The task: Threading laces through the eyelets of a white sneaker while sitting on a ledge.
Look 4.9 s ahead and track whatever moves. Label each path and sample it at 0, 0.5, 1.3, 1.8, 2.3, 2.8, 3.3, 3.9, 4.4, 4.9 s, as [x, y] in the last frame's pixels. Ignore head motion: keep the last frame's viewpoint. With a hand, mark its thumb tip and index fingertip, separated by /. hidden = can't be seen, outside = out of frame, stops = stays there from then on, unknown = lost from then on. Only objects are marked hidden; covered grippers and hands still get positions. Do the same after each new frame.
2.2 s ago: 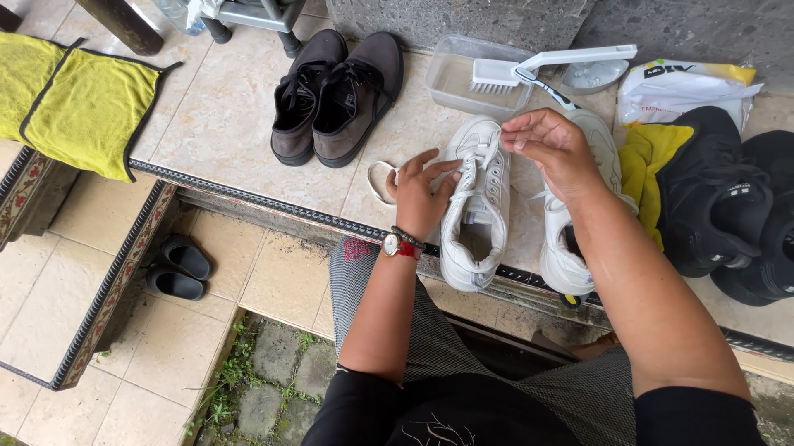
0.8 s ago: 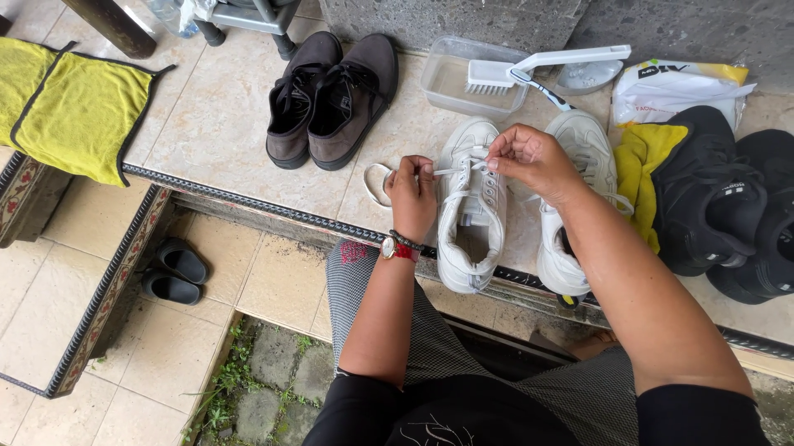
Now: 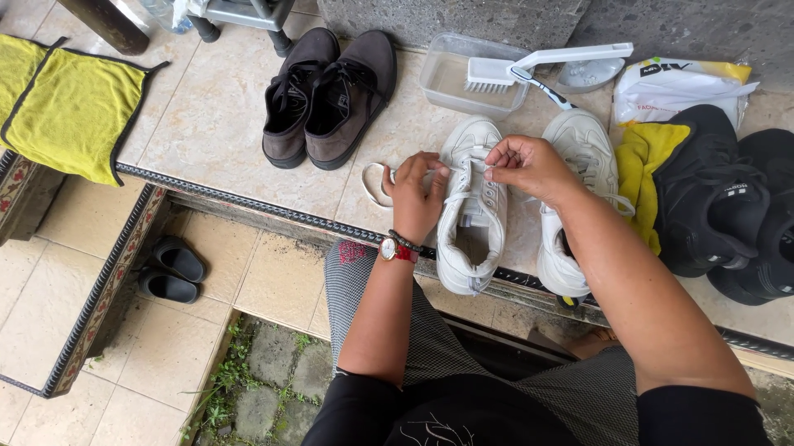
white shoelace: [462, 168] [456, 168] [458, 166] [463, 184] [463, 167] [474, 155] [478, 170] [459, 152] [464, 164] [482, 166]
left hand: [447, 168]/[444, 171] [430, 165]/[427, 170] [419, 166]/[411, 171] [472, 191]/[461, 188] [433, 167]/[435, 179] [435, 166]/[434, 180] [462, 170]/[456, 176] [364, 151]/[373, 162] [419, 160]/[412, 158] [476, 170]/[478, 166]
right hand: [488, 178]/[489, 160] [487, 182]/[488, 163] [504, 159]/[498, 146] [475, 195]/[471, 175] [510, 139]/[514, 110] [543, 119]/[537, 112] [500, 138]/[502, 147] [497, 160]/[500, 151] [512, 154]/[507, 145] [484, 180]/[489, 175]

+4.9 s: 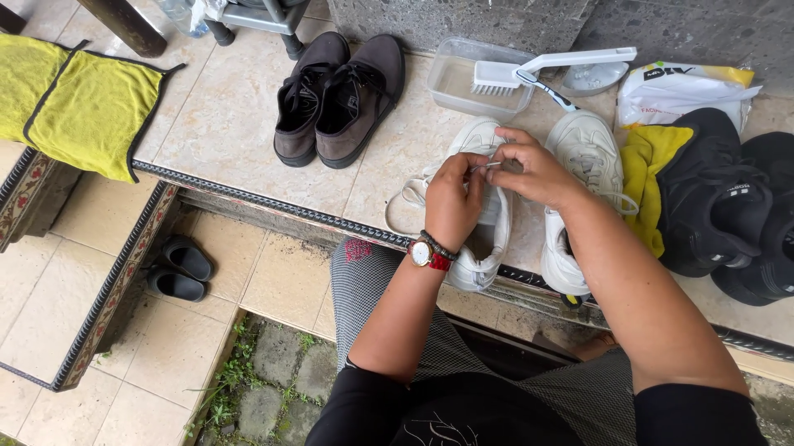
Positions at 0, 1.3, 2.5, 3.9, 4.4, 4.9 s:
white shoelace: [486, 165] [500, 163] [498, 156] [508, 158] [493, 162] [499, 161]
right hand: [488, 179]/[492, 174] [512, 181]/[508, 153] [504, 164]/[506, 148] [562, 107]/[569, 108] [508, 168]/[502, 149] [514, 144]/[513, 144]

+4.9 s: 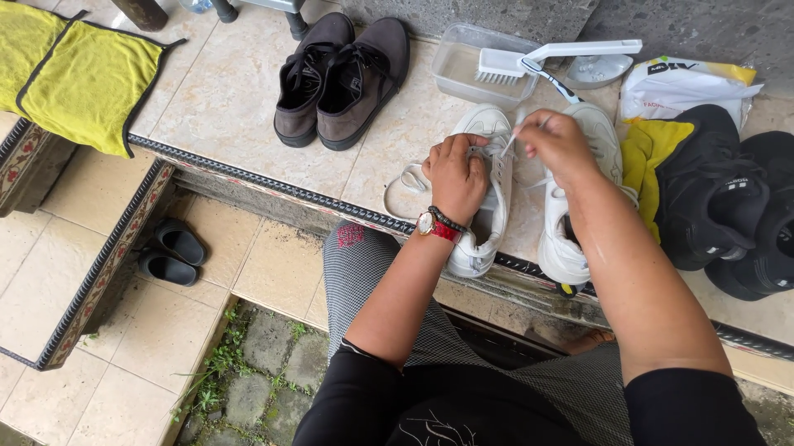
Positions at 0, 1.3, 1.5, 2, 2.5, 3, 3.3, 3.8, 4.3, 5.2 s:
left hand: [475, 160]/[485, 146] [482, 155]/[480, 155] [470, 143]/[476, 147] [479, 149]/[486, 143] [479, 196]/[479, 151] [454, 198]/[457, 158] [457, 195]/[462, 157] [458, 194]/[465, 158] [461, 190]/[467, 160] [472, 177]/[462, 166]
right hand: [519, 131]/[519, 131] [502, 168]/[506, 153] [509, 159]/[512, 143] [582, 110]/[591, 98] [501, 163]/[504, 146] [537, 126]/[542, 122] [500, 162]/[503, 144] [523, 133]/[522, 132] [498, 157]/[505, 152] [553, 126]/[566, 92]

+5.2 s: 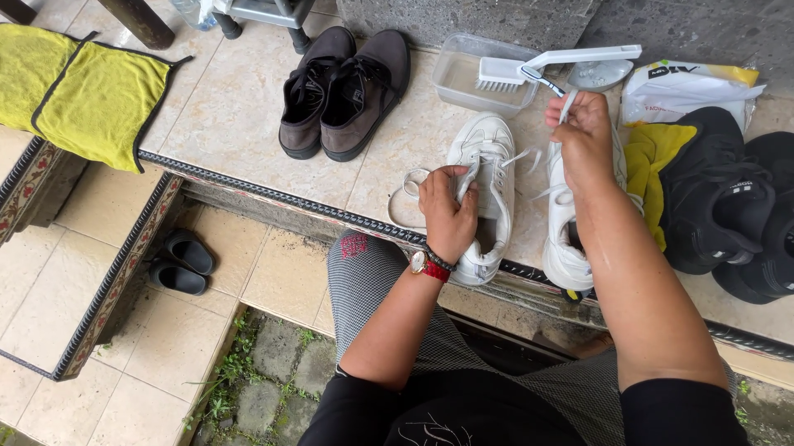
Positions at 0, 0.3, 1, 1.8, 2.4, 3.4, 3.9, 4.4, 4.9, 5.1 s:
white shoelace: [521, 155] [527, 159] [506, 160] [480, 168] [476, 165] stops
left hand: [474, 185]/[465, 174] [474, 185]/[465, 173] [465, 175]/[464, 169] [454, 171]/[464, 173] [469, 173]/[470, 167] [455, 182]/[449, 180] [407, 164]/[398, 148] [457, 175]/[454, 174] [455, 174]/[453, 179] [441, 173]/[444, 176]
right hand: [555, 132]/[567, 98] [541, 122]/[553, 105] [507, 130]/[507, 133] [483, 177]/[486, 171] [481, 177]/[484, 171] [511, 142]/[511, 135] [510, 158]/[502, 149] [499, 167]/[493, 152] [494, 158]/[494, 151] [496, 159]/[493, 151]

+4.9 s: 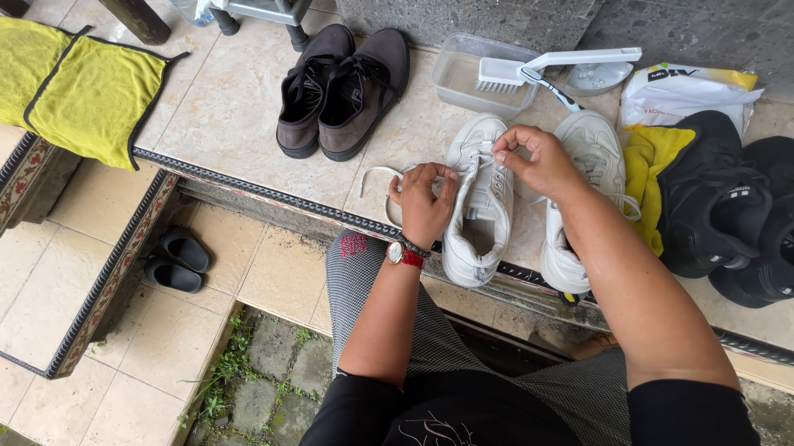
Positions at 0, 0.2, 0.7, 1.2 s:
left hand: [454, 173]/[452, 178] [440, 172]/[443, 175] [380, 168]/[384, 168] [411, 167]/[395, 148]
right hand: [494, 158]/[493, 151] [495, 159]/[492, 151] [497, 159]/[497, 146] [509, 165]/[498, 157]

